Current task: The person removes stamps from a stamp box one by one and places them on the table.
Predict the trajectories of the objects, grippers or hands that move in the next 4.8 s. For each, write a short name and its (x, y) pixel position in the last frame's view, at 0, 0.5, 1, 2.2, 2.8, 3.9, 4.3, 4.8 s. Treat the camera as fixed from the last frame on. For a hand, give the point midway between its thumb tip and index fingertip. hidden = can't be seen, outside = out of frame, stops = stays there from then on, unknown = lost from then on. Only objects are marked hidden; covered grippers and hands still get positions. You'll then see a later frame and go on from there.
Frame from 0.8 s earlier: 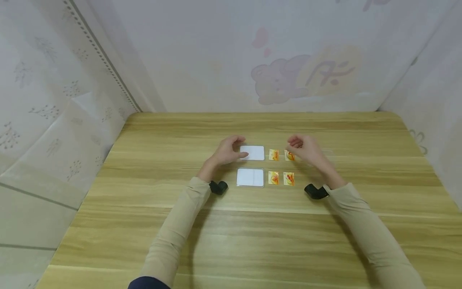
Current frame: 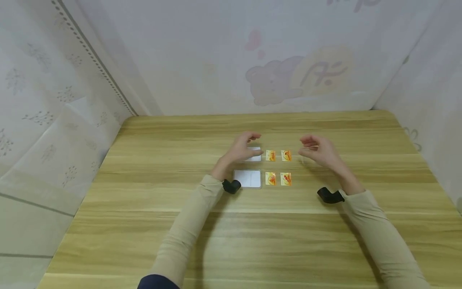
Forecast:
clear plastic box lid: (311, 157) (311, 157) (311, 157) (316, 158) (315, 157) (315, 152) (312, 149) (307, 148)
left hand: (256, 144) (270, 145) (285, 148) (302, 154) (302, 154) (302, 148) (298, 147) (293, 146)
right hand: (296, 146) (305, 147) (311, 149) (321, 156) (320, 157) (321, 151) (317, 150) (313, 148)

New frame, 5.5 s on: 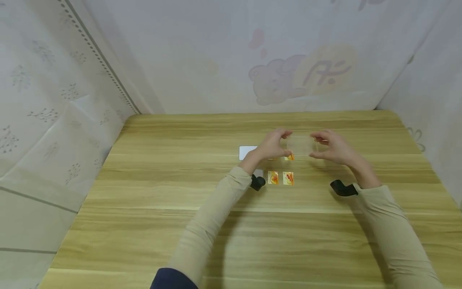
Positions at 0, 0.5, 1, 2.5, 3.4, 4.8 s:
clear plastic box lid: (301, 145) (295, 144) (288, 143) (266, 146) (251, 150) (250, 152)
left hand: (287, 143) (280, 142) (274, 142) (251, 144) (238, 148) (235, 152)
right hand: (306, 146) (300, 145) (293, 144) (270, 145) (256, 150) (252, 154)

